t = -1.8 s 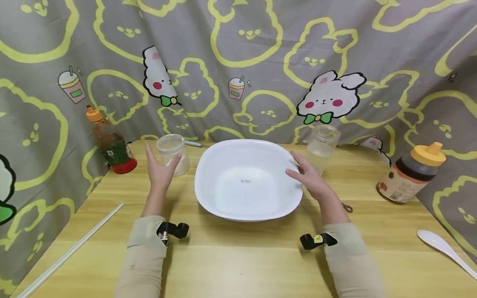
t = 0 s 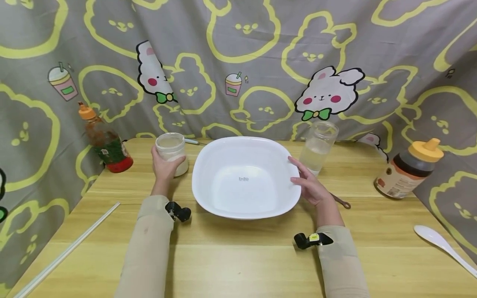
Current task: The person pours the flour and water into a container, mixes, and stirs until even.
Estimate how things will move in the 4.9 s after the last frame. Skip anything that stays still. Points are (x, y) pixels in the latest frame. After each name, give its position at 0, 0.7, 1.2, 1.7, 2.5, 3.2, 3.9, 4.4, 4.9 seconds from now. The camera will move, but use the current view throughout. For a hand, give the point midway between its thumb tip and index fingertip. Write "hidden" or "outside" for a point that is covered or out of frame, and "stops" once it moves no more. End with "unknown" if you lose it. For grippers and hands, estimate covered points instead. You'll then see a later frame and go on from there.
clear plastic flour jar: (172, 153) (167, 141) (178, 127) (190, 122) (211, 136) (218, 140) stops
left hand: (169, 150) (163, 137) (175, 123) (190, 121) (211, 136) (220, 140) (223, 142) (226, 143) (228, 141)

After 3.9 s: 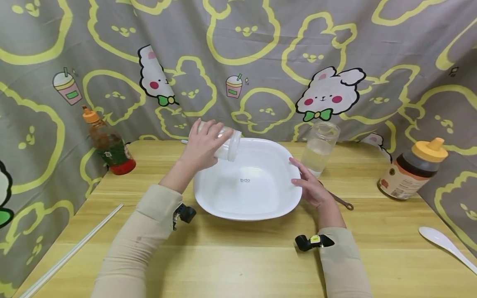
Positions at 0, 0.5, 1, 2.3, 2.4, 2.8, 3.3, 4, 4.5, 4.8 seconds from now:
clear plastic flour jar: (220, 142) (221, 143) (222, 141) (222, 141) (222, 141) (223, 140) (226, 143) (226, 147) (219, 140) (203, 129)
left hand: (224, 143) (226, 144) (229, 143) (232, 141) (231, 141) (231, 143) (234, 145) (233, 148) (220, 140) (202, 130)

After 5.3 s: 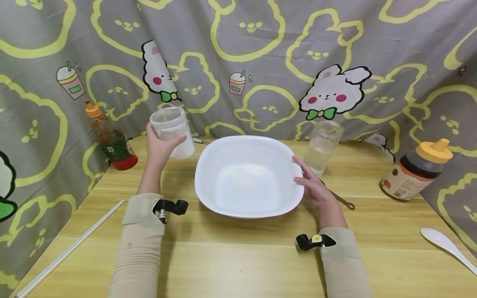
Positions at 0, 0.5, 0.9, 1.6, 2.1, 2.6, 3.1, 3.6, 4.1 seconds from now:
clear plastic flour jar: (173, 132) (169, 149) (172, 154) stops
left hand: (169, 126) (166, 144) (169, 151) (166, 151) (166, 146) (200, 169) stops
right hand: (296, 168) (296, 167) (296, 167) (296, 167) (296, 167) (295, 168) (302, 164) (327, 152) (326, 145)

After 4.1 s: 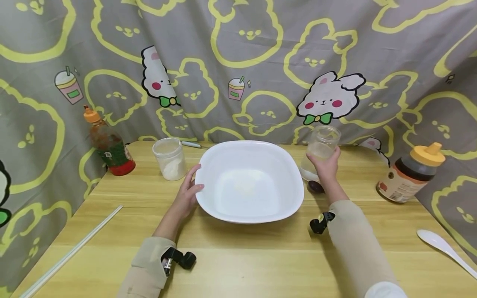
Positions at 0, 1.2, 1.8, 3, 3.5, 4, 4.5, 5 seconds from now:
tall clear water jar: (319, 152) (324, 152) (316, 149) (302, 151) stops
right hand: (324, 149) (328, 146) (317, 144) (296, 149) (293, 151) stops

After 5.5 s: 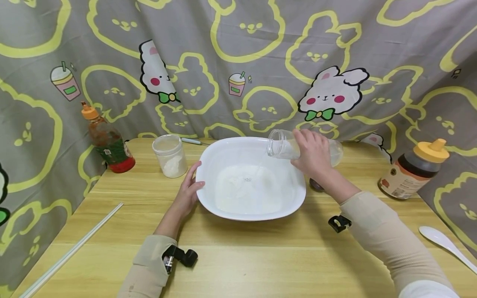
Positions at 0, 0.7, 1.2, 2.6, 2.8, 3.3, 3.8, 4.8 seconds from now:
tall clear water jar: (304, 148) (303, 147) (304, 147) (317, 139) (323, 141) (324, 148) stops
right hand: (294, 146) (292, 145) (293, 145) (318, 132) (326, 131) (330, 138) (331, 142) (356, 180)

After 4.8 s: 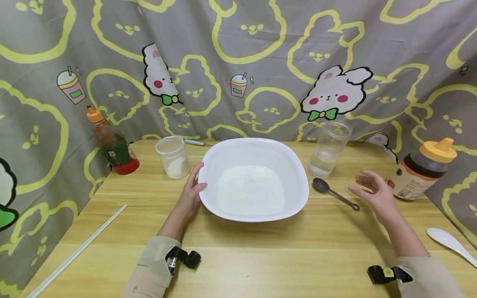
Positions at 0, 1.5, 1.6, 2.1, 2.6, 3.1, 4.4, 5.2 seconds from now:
brown long-handled spoon: (335, 194) (337, 195) (337, 195) (338, 195) (343, 189) (318, 164) (250, 174) (262, 177)
right hand: (360, 180) (353, 205) (353, 205) (355, 203) (360, 199) (342, 173) (265, 172) (279, 176)

